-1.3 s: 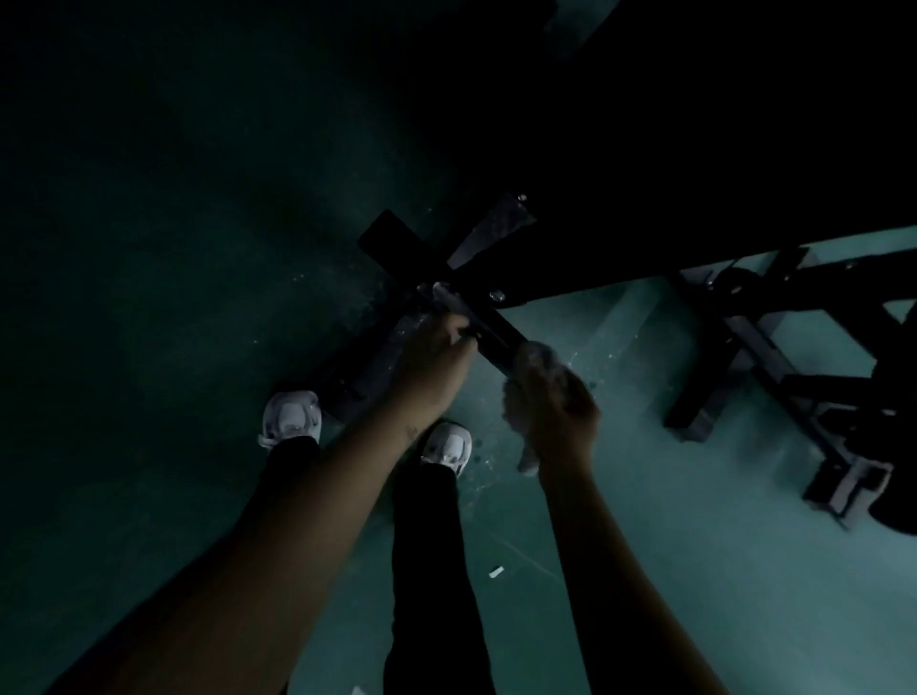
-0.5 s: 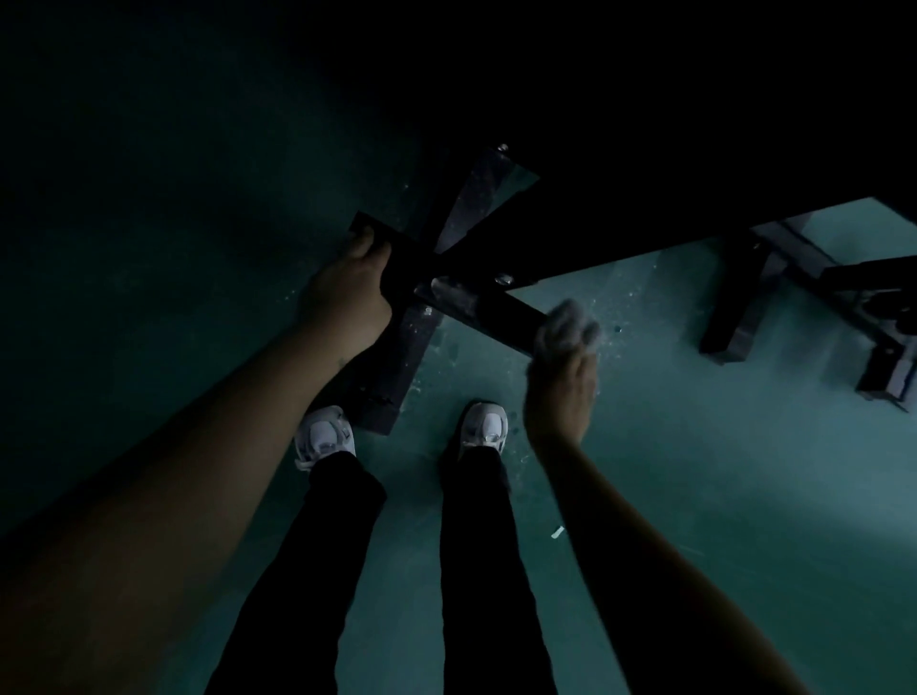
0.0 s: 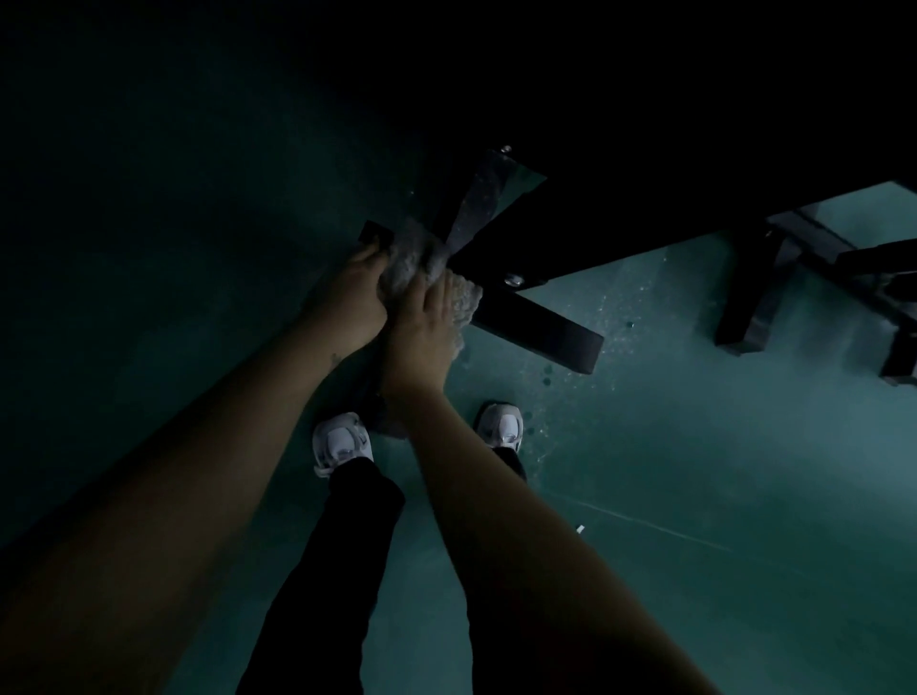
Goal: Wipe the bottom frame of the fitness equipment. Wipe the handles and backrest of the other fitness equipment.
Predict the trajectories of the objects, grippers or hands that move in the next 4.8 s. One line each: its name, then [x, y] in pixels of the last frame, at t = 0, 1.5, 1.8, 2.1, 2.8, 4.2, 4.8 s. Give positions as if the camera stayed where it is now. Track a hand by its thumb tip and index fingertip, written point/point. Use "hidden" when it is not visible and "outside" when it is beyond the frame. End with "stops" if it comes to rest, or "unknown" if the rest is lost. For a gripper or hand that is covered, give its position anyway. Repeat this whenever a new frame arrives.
small light gray cleaning cloth: [436, 281] [521, 307] [425, 399] [469, 591] outside outside outside
left hand: [373, 292]/[392, 240] [346, 331]/[371, 278] [343, 392]/[365, 333] [381, 607]/[396, 541] outside outside outside
right hand: [400, 305]/[426, 264] [506, 329]/[544, 297] [425, 410]/[433, 369] [454, 601]/[497, 539] outside outside outside

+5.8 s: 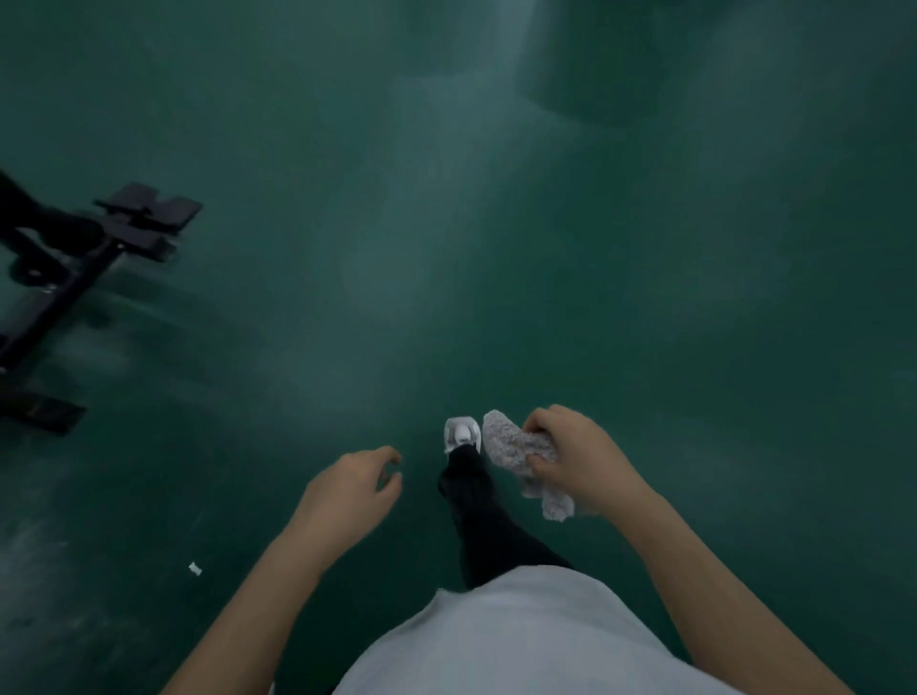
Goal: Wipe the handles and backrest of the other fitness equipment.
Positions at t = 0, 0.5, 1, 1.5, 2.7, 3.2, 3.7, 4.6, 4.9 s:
small light gray cleaning cloth: [521, 459] [348, 166] [227, 16] outside outside outside outside outside hidden
left hand: [397, 465]/[402, 453] [260, 188]/[261, 191] [159, 43]/[163, 52] outside outside outside outside outside unknown
right hand: [527, 449]/[523, 429] [352, 159]/[348, 152] [234, 10]/[228, 6] outside outside outside outside outside unknown

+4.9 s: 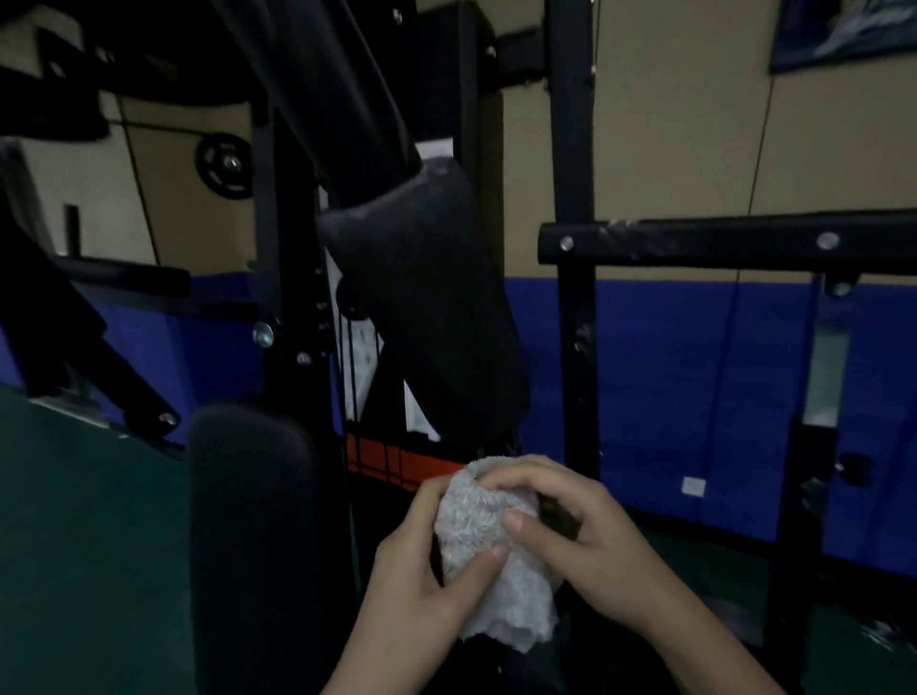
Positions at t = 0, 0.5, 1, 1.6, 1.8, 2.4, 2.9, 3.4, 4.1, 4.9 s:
small light gray cleaning cloth: [493, 550] [270, 114] [366, 151] [329, 172] [172, 137] outside [396, 66] [432, 80] [249, 234] outside
left hand: [520, 542]/[507, 477] [304, 159]/outside [364, 166]/[419, 129] [301, 203]/[350, 145] [150, 158]/[159, 67] outside [405, 104]/outside outside [38, 23]/outside outside
right hand: [500, 508]/[468, 482] [456, 180]/[449, 130] [466, 181]/[433, 133] [447, 185]/[438, 127] [444, 189]/[438, 127] [438, 175]/[433, 122] [409, 127]/[440, 17] [393, 44]/[407, 53] [261, 192]/[251, 124] outside

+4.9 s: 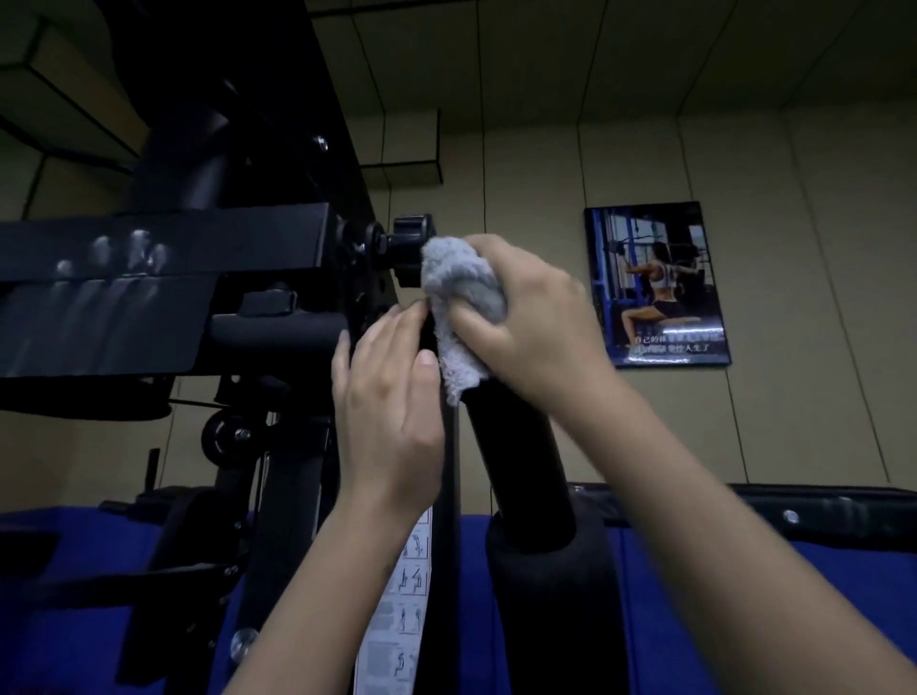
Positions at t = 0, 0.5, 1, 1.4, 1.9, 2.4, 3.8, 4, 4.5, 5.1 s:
small light gray cleaning cloth: [461, 304] [555, 338] [537, 316] [551, 372] [517, 460] [598, 507] outside outside outside outside
left hand: [419, 352]/[425, 291] [447, 329]/[444, 274] [455, 335]/[454, 296] [459, 344]/[451, 301] [450, 348]/[442, 287] [516, 576]/[509, 499] outside/[525, 678] outside/[533, 679] outside/[528, 683] outside
right hand: [444, 285]/[448, 253] [532, 344]/[544, 297] [529, 276]/[514, 269] [538, 345]/[552, 307] [502, 507]/[527, 421] [620, 514]/[602, 504] outside outside outside outside

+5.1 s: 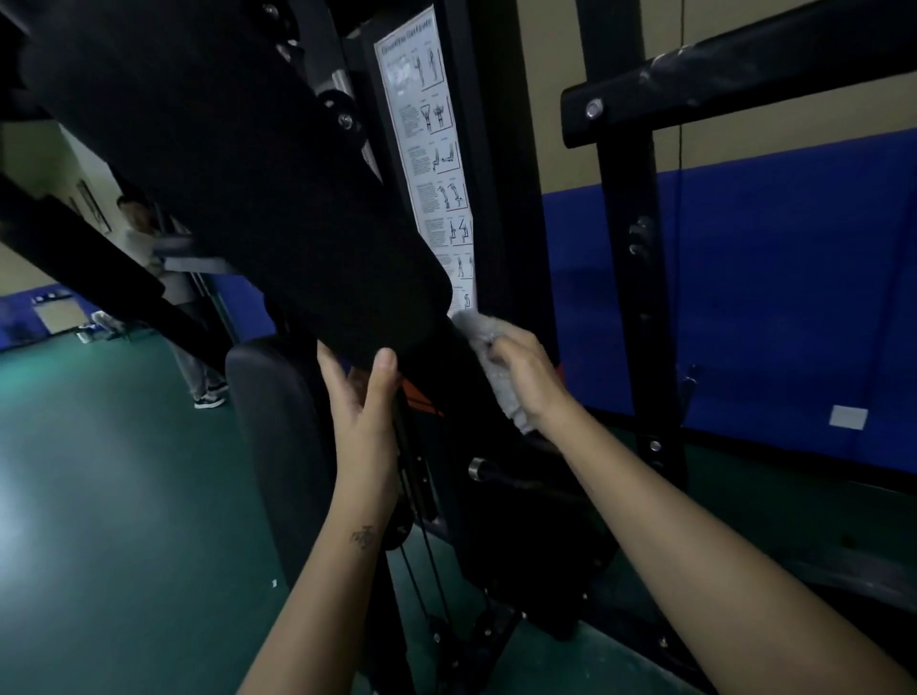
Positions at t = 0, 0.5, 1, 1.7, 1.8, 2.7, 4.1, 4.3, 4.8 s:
small light gray cleaning cloth: [494, 361] [485, 362] [421, 501] [481, 484] [531, 485] [606, 536] [595, 487] [590, 435] [639, 560]
left hand: [390, 347]/[336, 299] [405, 358]/[365, 318] [416, 474]/[414, 455] [523, 473]/[515, 487] [556, 486]/[552, 495] [599, 537]/[614, 538] [512, 488]/[546, 498] [520, 475]/[553, 481] [570, 448]/[595, 436]
right hand: [492, 345]/[468, 333] [470, 353]/[461, 312] [498, 459]/[471, 424] [576, 397]/[552, 382] [583, 401]/[555, 385] [599, 531]/[597, 511] [604, 510]/[581, 476] [569, 448]/[576, 408] [625, 555]/[624, 541]

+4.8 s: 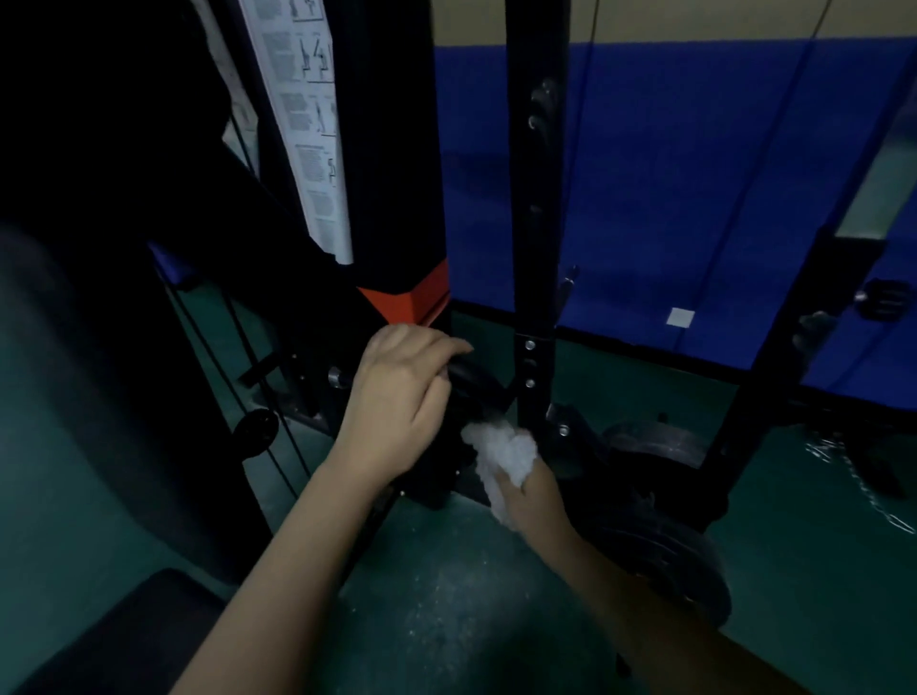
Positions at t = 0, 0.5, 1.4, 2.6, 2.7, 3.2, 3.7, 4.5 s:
small light gray cleaning cloth: [502, 461] [500, 417] [634, 293] outside outside outside outside outside
left hand: [435, 362]/[466, 346] [445, 362]/[465, 361] [624, 263]/[609, 238] outside outside outside outside outside
right hand: [489, 458]/[489, 444] [497, 386]/[464, 391] [602, 294]/[615, 244] outside outside outside outside outside

